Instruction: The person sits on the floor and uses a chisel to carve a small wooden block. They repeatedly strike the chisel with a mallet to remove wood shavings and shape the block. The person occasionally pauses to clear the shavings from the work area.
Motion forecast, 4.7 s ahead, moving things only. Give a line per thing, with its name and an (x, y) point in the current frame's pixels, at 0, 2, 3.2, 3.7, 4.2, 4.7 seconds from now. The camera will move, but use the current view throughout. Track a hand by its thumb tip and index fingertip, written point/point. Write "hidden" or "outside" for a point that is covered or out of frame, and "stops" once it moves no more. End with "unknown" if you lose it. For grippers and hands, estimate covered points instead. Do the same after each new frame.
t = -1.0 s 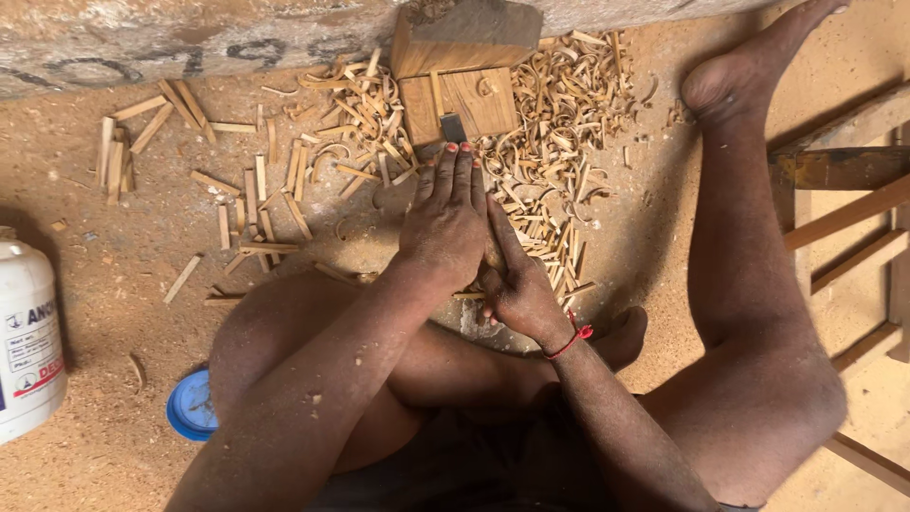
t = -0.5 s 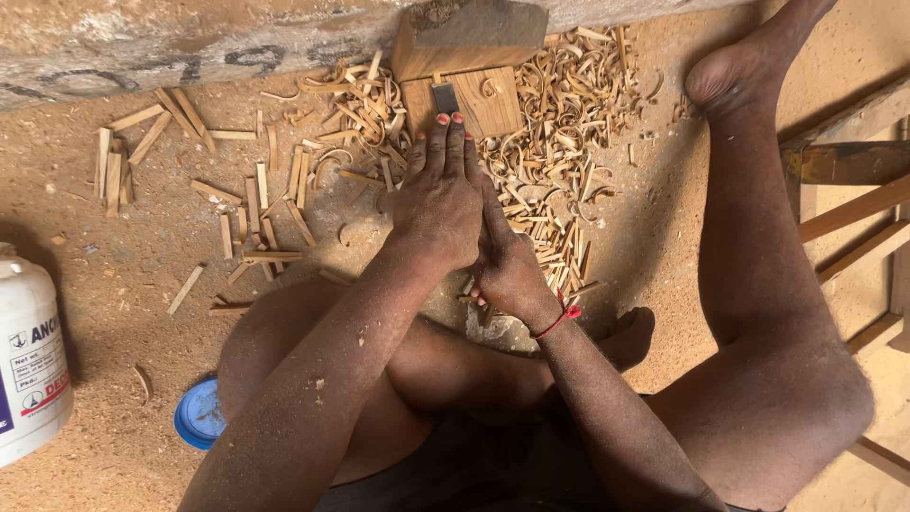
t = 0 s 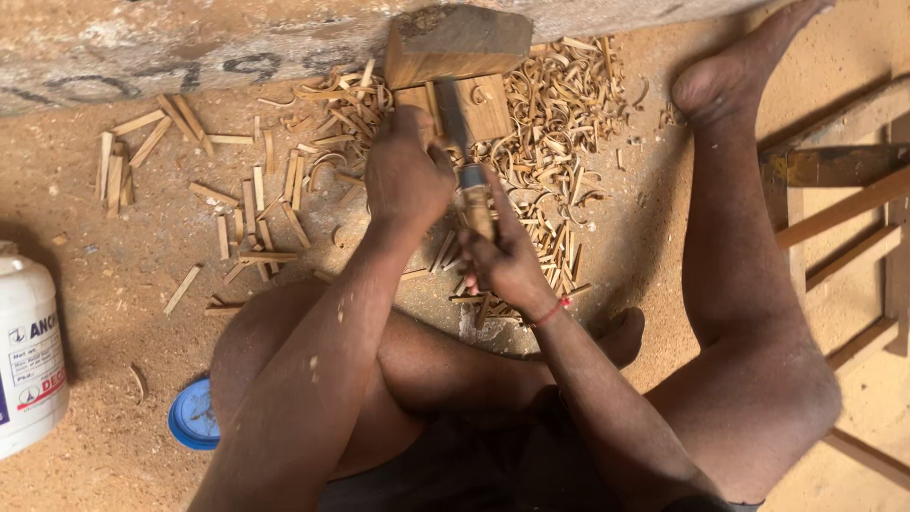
small wooden stick: (432, 107) (432, 107) (542, 177) hidden hidden hidden
left hand: (443, 156)/(432, 133) (447, 166)/(444, 126) (526, 193)/(535, 175) (490, 210)/(487, 191) (285, 168)/(283, 148) (167, 271)/(171, 257)

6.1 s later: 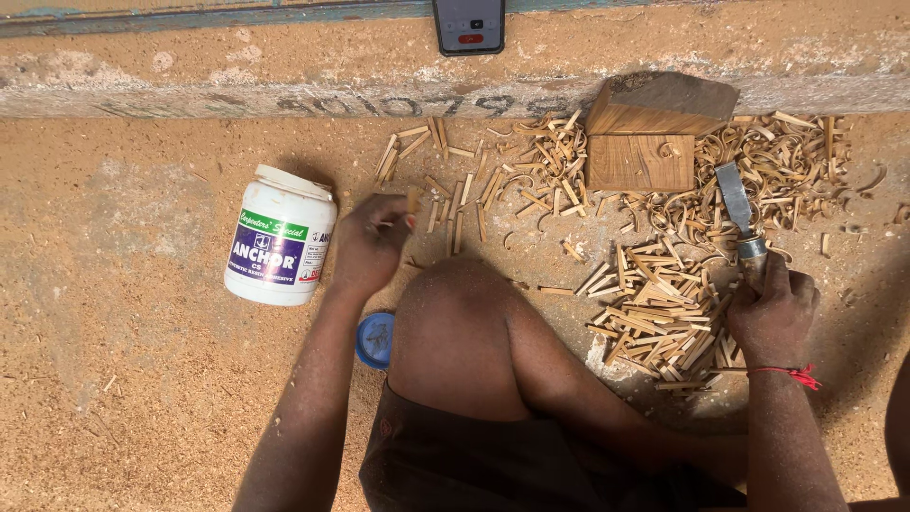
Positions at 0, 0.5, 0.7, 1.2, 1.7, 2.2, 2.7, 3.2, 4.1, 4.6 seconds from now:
chisel with wooden handle: (749, 242) (748, 242) (749, 243) (749, 282) (637, 263) (621, 246) (617, 243) (614, 222) (619, 257) (615, 237)
small wooden stick: hidden hidden (479, 166) (552, 153) (614, 142) stops
flat brown wooden stick: (414, 203) (416, 212) (417, 215) (418, 223) stops
left hand: (411, 219)/(411, 208) (411, 211)/(415, 196) (467, 201)/(464, 187) (609, 163)/(601, 156) (618, 153)/(596, 151) (612, 178)/(617, 174) (582, 276)/(625, 197) (588, 253)/(628, 176) (618, 264)/(628, 214) (606, 253)/(626, 192)
right hand: (753, 288)/(771, 263) (751, 281)/(767, 254) (751, 288)/(768, 258) (726, 327)/(743, 300) (629, 328)/(661, 269) (617, 309)/(640, 242) (609, 302)/(635, 240) (609, 275)/(635, 215) (621, 319)/(643, 258) (611, 296)/(644, 238)

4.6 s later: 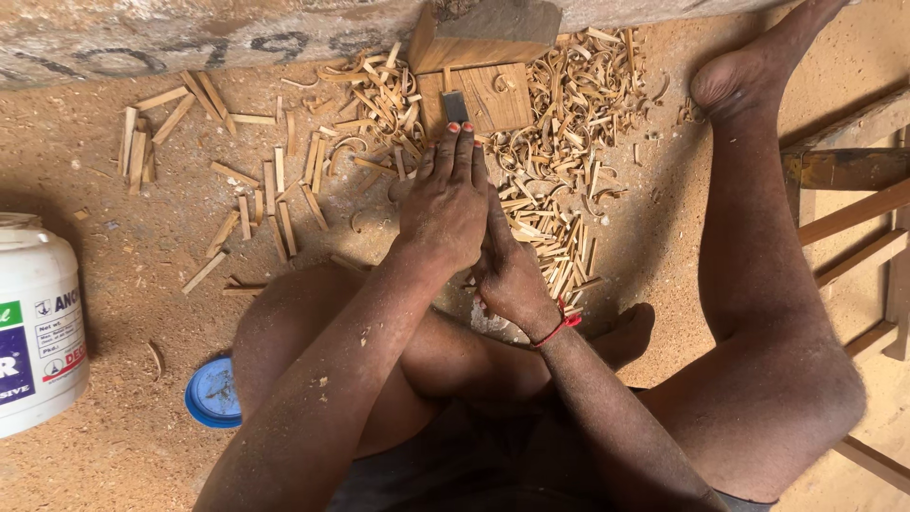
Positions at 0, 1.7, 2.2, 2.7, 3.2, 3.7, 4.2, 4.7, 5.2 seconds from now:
chisel with wooden handle: (471, 192) (471, 181) (538, 159) (544, 178) (509, 199) (487, 213) (479, 193) (472, 173) (567, 151)
small wooden stick: (448, 81) (448, 81) (448, 81) (414, 89) (447, 84) (448, 88) (448, 88) (466, 132) (483, 173)
left hand: (465, 212)/(471, 139) (464, 208)/(468, 130) (464, 122)/(446, 108) (425, 114)/(415, 110) (452, 104)/(445, 107) (479, 206)/(488, 170) (471, 214)/(480, 146) (466, 197)/(475, 111) (434, 107)/(456, 77)
right hand: (481, 256)/(498, 186) (750, 61)/outside (626, 177)/(652, 122) (528, 244)/(566, 180) (507, 260)/(536, 194) (582, 200)/(622, 125) (720, 81)/outside (733, 75)/outside (616, 188)/(652, 129)

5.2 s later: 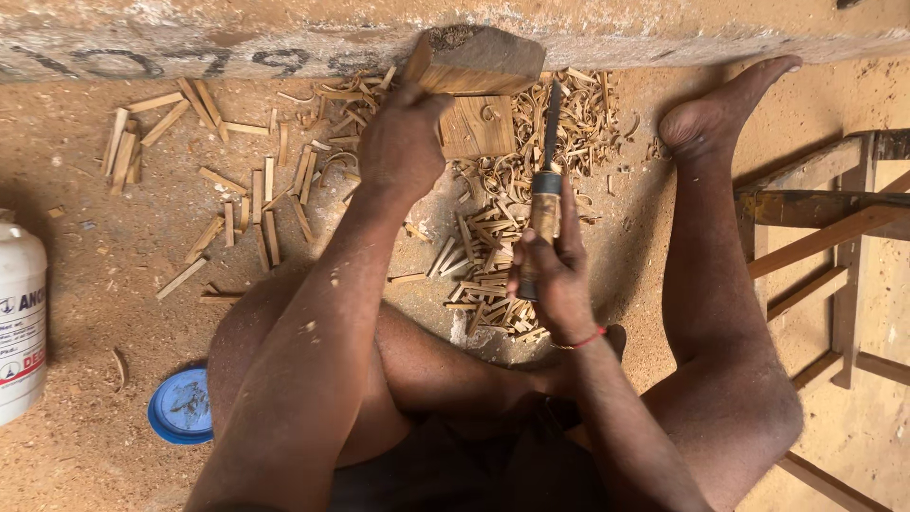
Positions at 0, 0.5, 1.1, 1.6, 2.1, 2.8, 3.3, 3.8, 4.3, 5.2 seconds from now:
chisel with wooden handle: (547, 178) (606, 224) (594, 230) (569, 227) (563, 232) (543, 241) (542, 232) (513, 243) stops
small wooden stick: (468, 193) (482, 232) hidden hidden hidden hidden hidden hidden hidden hidden
small pale wooden stick: (115, 139) (115, 139) (115, 139) (115, 139) (159, 156) (434, 131) (445, 120) hidden hidden hidden
small wooden stick: hidden hidden hidden hidden hidden (169, 164) (169, 164) (169, 164) (157, 152) (384, 128)
left hand: (424, 129)/(446, 102) (485, 205)/(492, 206) (399, 122)/(408, 111) (97, 157)/(101, 139) (146, 186)/(145, 158) (429, 153)/(428, 126) (431, 130)/(427, 120) (159, 175)/(161, 170) (180, 176)/(148, 128) (331, 140)/(329, 121)
right hand: (593, 214)/(624, 161) (581, 281)/(626, 225) (571, 289)/(608, 227) (554, 293)/(585, 224) (548, 296)/(582, 230) (530, 307)/(565, 243) (531, 300)/(559, 236) (508, 307)/(534, 240) (506, 310)/(535, 244) (510, 311)/(540, 246)

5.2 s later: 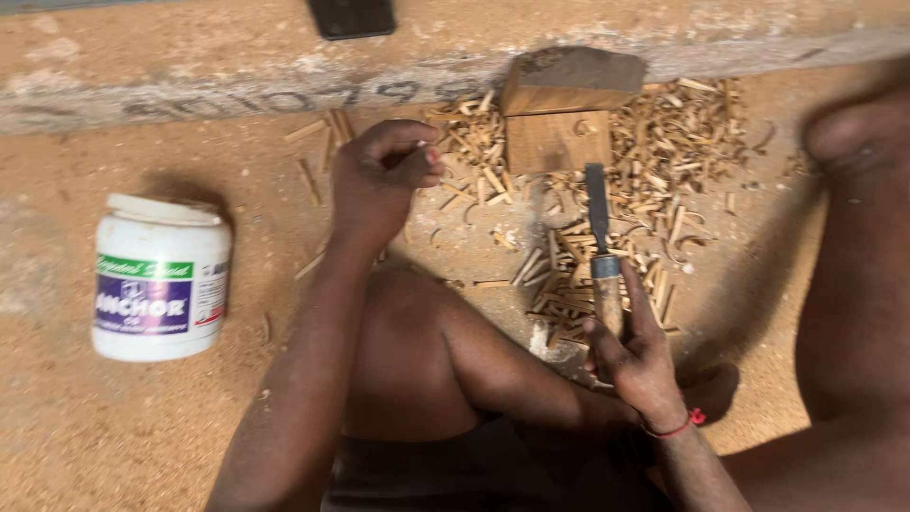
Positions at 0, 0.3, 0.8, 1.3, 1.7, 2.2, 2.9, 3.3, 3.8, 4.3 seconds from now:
chisel with wooden handle: (604, 262) (619, 258) (610, 252) (569, 246) (558, 243) (552, 249) (543, 208) (600, 196) (574, 242) (545, 245)
small wooden stick: (478, 145) (545, 136) (537, 123) (538, 121) (538, 127) (547, 128) (547, 128) (547, 128) (532, 123) (530, 123)
left hand: (429, 155)/(429, 139) (533, 150)/(517, 137) (535, 144)/(517, 152) (539, 137)/(528, 139) (538, 136)/(530, 137) (524, 264)/(558, 205) (513, 241)/(549, 154) (540, 173)/(528, 161) (528, 135)/(519, 133) (531, 175)/(543, 169)
right hand: (590, 326)/(630, 263) (598, 323)/(642, 261) (589, 320)/(629, 254) (564, 315)/(594, 250) (559, 310)/(579, 242) (546, 307)/(573, 241) (525, 268)/(563, 195) (571, 256)/(622, 195) (573, 311)/(599, 239) (541, 309)/(567, 242)

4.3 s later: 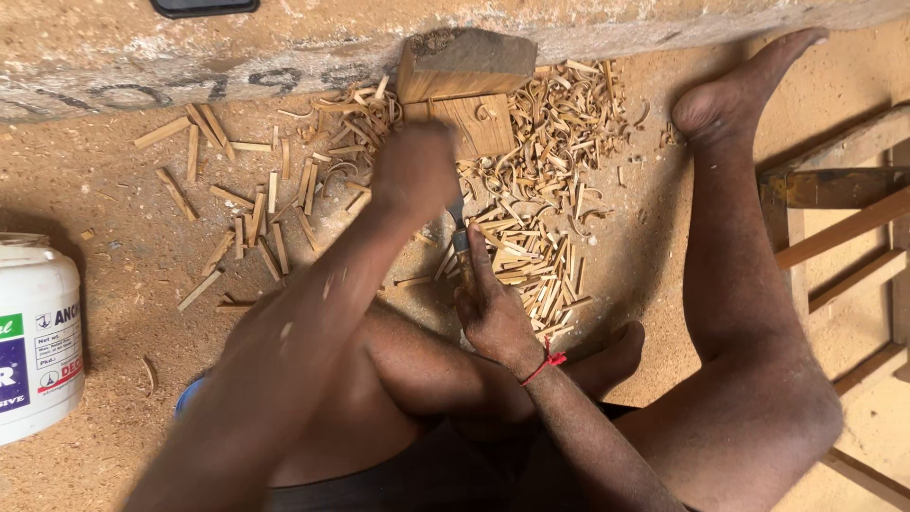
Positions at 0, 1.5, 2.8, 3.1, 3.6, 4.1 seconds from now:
chisel with wooden handle: (461, 235) (624, 236) (596, 240) (599, 239) (567, 240) (544, 238)
small wooden stick: (192, 152) (192, 152) (189, 140) (194, 144) (415, 118) hidden
left hand: (438, 164)/(449, 157) (382, 151)/(360, 140) (176, 162)/(173, 154) (197, 170)/(189, 159) (428, 138)/(420, 130) (396, 134)/(399, 131)
right hand: (465, 300)/(482, 230) (596, 299)/(644, 233) (577, 304)/(618, 235) (576, 305)/(619, 239) (547, 314)/(589, 241) (535, 313)/(562, 244)

